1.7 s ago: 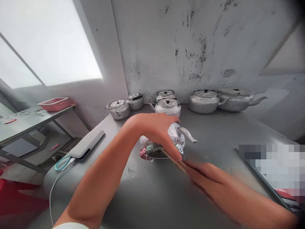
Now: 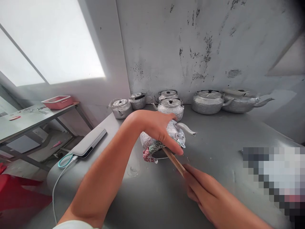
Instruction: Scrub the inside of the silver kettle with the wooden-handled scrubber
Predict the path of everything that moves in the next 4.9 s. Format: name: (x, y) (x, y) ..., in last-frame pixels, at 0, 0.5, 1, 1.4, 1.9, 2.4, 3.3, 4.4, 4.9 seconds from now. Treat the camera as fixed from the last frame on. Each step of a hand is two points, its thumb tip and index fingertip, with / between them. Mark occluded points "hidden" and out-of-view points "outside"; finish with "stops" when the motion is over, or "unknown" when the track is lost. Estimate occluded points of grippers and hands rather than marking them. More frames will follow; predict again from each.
wooden-handled scrubber: (184, 174) (182, 174) (183, 173) (182, 174) (182, 174) (185, 174) (184, 175) (192, 174) (188, 177)
left hand: (183, 154)/(177, 117) (183, 153)/(174, 114) (184, 152)/(173, 116) (185, 152)/(174, 115) (186, 153)/(174, 116) (192, 160)/(177, 118) stops
right hand: (182, 171)/(189, 192) (181, 174)/(187, 193) (182, 172)/(187, 192) (181, 172)/(187, 191) (181, 174)/(184, 189) (182, 170)/(182, 186) (182, 171)/(181, 187) (186, 163)/(186, 183) (184, 169)/(191, 197)

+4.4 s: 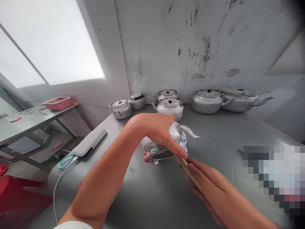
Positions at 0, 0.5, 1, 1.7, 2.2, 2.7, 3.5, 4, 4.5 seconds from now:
silver kettle with cord-wrapped handle: (164, 137) (165, 138) (166, 138) (167, 138) (166, 138) (163, 135) (157, 135) (160, 135) (161, 136)
wooden-handled scrubber: (192, 173) (187, 177) (190, 177) (191, 175) (190, 174) (186, 173) (178, 172) stops
left hand: (189, 159)/(177, 119) (191, 160)/(178, 119) (190, 160)/(178, 120) (189, 156)/(179, 123) (190, 157)/(179, 121) (183, 153)/(177, 117) (175, 149)/(170, 116) (178, 149)/(173, 116) (177, 150)/(178, 119)
right hand: (186, 163)/(186, 183) (183, 169)/(190, 196) (188, 178)/(186, 191) (199, 187)/(189, 191) (203, 189)/(190, 190) unknown

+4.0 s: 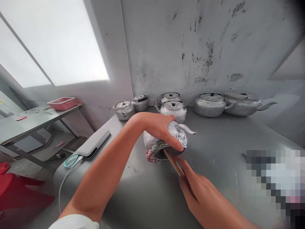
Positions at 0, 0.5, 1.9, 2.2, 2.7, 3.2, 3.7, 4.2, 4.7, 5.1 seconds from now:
wooden-handled scrubber: (182, 175) (181, 174) (181, 172) (182, 173) (182, 173) (181, 173) (181, 174) (180, 175) (180, 174) (186, 170)
left hand: (183, 151)/(177, 119) (183, 152)/(182, 121) (182, 149)/(182, 123) (182, 150)/(182, 123) (183, 150)/(183, 123) (185, 153)/(183, 123) stops
right hand: (183, 175)/(171, 154) (181, 172)/(169, 157) (178, 168)/(171, 156) (180, 169)/(171, 155) (181, 167)/(173, 157) (179, 168)/(172, 154) (180, 170)/(171, 155) (178, 175)/(169, 159) (178, 171)/(171, 155) (182, 167)/(175, 158)

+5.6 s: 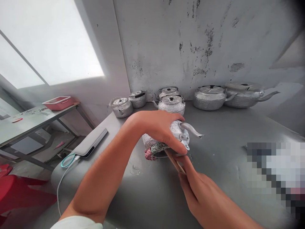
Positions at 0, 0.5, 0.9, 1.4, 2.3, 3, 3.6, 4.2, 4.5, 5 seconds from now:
wooden-handled scrubber: (181, 172) (182, 171) (181, 171) (182, 171) (185, 171) (184, 171) (186, 176) (182, 179) (182, 177) (182, 176)
left hand: (186, 155)/(185, 120) (187, 156)/(185, 120) (187, 155)/(185, 119) (187, 154)/(184, 119) (177, 140)/(179, 116) (172, 136)/(176, 115) (176, 138)/(177, 115) stops
right hand: (184, 176)/(171, 165) (184, 173)/(172, 167) (184, 173)/(171, 163) (184, 174)/(171, 163) (180, 166)/(170, 151) (177, 165)/(168, 152) (175, 161)/(173, 160) (174, 171)/(173, 189) (175, 165)/(177, 187) (174, 163)/(178, 188)

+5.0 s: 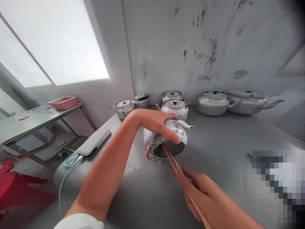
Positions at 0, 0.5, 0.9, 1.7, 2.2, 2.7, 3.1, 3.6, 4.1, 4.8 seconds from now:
wooden-handled scrubber: (185, 181) (188, 181) (188, 182) (189, 183) (190, 183) (191, 183) (192, 182) (189, 182) (188, 184) (191, 182)
right hand: (177, 168)/(181, 193) (178, 165)/(185, 193) (178, 163)/(182, 188) (176, 163)/(182, 188) (178, 164)/(180, 188) (180, 163)/(184, 190) (182, 162)/(187, 187) (177, 162)/(172, 170) (175, 161)/(170, 169) (177, 159)/(174, 171)

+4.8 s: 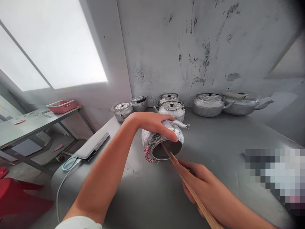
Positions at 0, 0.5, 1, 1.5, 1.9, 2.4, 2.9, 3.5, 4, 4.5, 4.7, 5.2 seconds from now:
wooden-handled scrubber: (187, 181) (191, 180) (184, 184) (183, 184) (181, 184) (183, 182) (182, 181) (188, 179) (184, 183) stops
left hand: (178, 140)/(176, 120) (174, 141)/(174, 121) (177, 148)/(171, 122) (177, 147)/(172, 122) (176, 145)/(173, 122) (178, 144)/(175, 123) (178, 144)/(174, 123) (178, 144)/(175, 123) (177, 143)/(175, 123) (176, 143)/(175, 123) (177, 143)/(175, 122) (179, 145)/(175, 123)
right hand: (173, 159)/(171, 172) (174, 155)/(175, 175) (169, 161)/(168, 177) (170, 161)/(171, 181) (169, 162)/(170, 182) (170, 161)/(171, 180) (169, 161)/(170, 179) (176, 158)/(180, 179) (171, 162)/(169, 178) (172, 160)/(169, 172) (172, 159)/(170, 172) (172, 160)/(170, 176)

